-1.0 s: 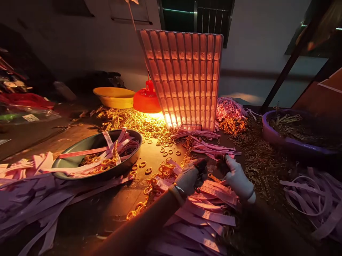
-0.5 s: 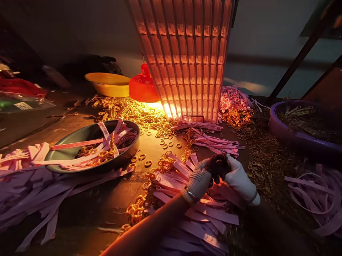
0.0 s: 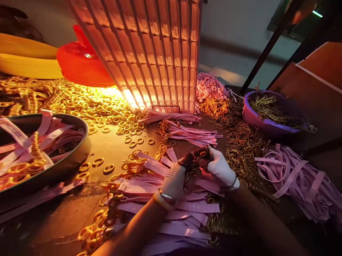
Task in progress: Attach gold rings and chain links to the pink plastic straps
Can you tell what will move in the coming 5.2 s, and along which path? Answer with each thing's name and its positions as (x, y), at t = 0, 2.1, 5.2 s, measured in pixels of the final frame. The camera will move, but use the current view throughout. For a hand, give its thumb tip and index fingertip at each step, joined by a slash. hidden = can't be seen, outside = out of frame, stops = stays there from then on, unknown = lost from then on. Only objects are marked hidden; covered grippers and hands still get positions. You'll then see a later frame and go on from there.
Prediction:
gold chain link piece: (204, 154) (204, 183) hidden
right hand: (194, 163)/(196, 155) (206, 191)/(208, 183) unknown

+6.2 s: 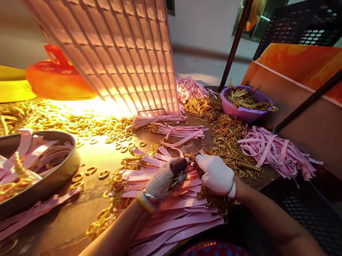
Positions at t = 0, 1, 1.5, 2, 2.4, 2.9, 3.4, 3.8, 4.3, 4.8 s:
handful of gold rings: (175, 184) hidden hidden (165, 166) (186, 161) (175, 159) (173, 184) hidden hidden hidden
pink plastic strap: (174, 149) (171, 149) (167, 147) (189, 148) hidden hidden hidden hidden hidden hidden
gold chain link piece: hidden hidden hidden hidden (231, 151) (201, 155) (190, 153) (192, 149) (194, 157) (198, 163)
left hand: (189, 160)/(185, 168) (189, 159)/(188, 168) (173, 162)/(172, 158) (169, 150)/(174, 147) (188, 148)/(189, 144) (179, 147)/(179, 149) (186, 161)/(184, 172) (190, 162)/(190, 168) (191, 164)/(190, 173) (195, 164)/(191, 169)
right hand: (202, 168)/(195, 165) (202, 164)/(195, 162) (195, 160)/(195, 160) (230, 148)/(226, 148) (230, 148)/(227, 147) (194, 163)/(190, 158) (191, 161)/(184, 155) (188, 159)/(184, 152) (200, 163)/(185, 159) (197, 171)/(203, 169)

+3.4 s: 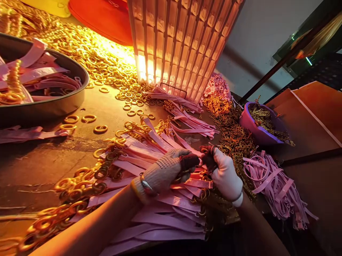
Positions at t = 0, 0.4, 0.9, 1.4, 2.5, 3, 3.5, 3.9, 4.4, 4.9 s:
pink plastic strap: hidden hidden hidden hidden (186, 125) (193, 130) (185, 134) (185, 136) stops
gold chain link piece: (207, 151) (212, 149) (209, 157) (205, 164) (216, 157) (222, 148) (208, 151) (206, 151) (203, 155) (206, 152)
left hand: (203, 158)/(194, 169) (208, 162)/(203, 167) (206, 164)/(199, 173) (209, 165)/(201, 169) (214, 136)/(212, 133) (213, 143)/(208, 144) (208, 153)/(201, 158) (205, 158)/(199, 164) (202, 163)/(198, 167) (205, 158)/(201, 162)
right hand: (205, 160)/(199, 150) (204, 157)/(202, 148) (212, 167)/(200, 156) (203, 173)/(208, 173) (217, 165)/(215, 167) (223, 156)/(217, 151) (210, 164)/(207, 157) (211, 164)/(205, 155) (207, 168)/(201, 161) (210, 164)/(205, 157)

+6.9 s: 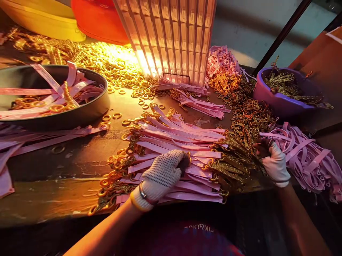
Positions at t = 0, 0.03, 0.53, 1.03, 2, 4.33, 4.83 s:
gold chain link piece: (259, 151) (258, 150) (208, 144) (206, 143) (226, 133) hidden hidden
left hand: (183, 162)/(188, 160) (183, 162)/(186, 161) (196, 155)/(191, 163) (205, 149)/(197, 155) (221, 120)/(218, 119) (175, 160)/(180, 159) (183, 163)/(180, 165)
right hand: (260, 150)/(257, 142) (257, 148)/(254, 141) (206, 155)/(193, 147) (209, 156)/(207, 152) (227, 139)/(222, 135) (262, 164)/(256, 158) unknown

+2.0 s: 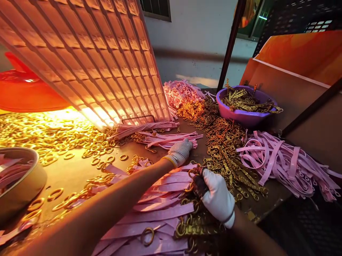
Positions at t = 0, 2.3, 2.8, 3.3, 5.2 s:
gold chain link piece: hidden hidden hidden (185, 204) (201, 164)
left hand: (195, 150)/(193, 149) (133, 245)/(144, 235) (149, 241)/(147, 243) unknown
right hand: (198, 180)/(192, 177) (252, 184)/(244, 178) unknown

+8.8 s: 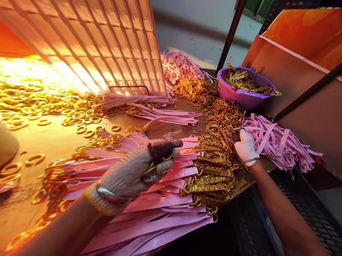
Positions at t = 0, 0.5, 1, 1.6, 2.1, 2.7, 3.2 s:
handful of gold rings: (154, 169) (156, 195) (146, 204) hidden hidden hidden hidden
pink plastic strap: hidden hidden hidden hidden (168, 118) (177, 126) (170, 133)
gold chain link piece: (235, 137) (175, 150) (176, 152) (189, 139) (191, 150) (187, 143) (186, 145)
left hand: (173, 157)/(178, 143) (173, 164)/(177, 161) (164, 165)/(162, 176) (180, 135)/(174, 146) (203, 118)/(201, 117) (184, 145)/(175, 155) (177, 155)/(173, 167)
right hand: (237, 139)/(233, 134) (159, 172)/(157, 158) (167, 164)/(166, 152) (189, 153)/(189, 152) (194, 159)/(191, 158) (196, 157)/(188, 152) (187, 157)/(183, 155)

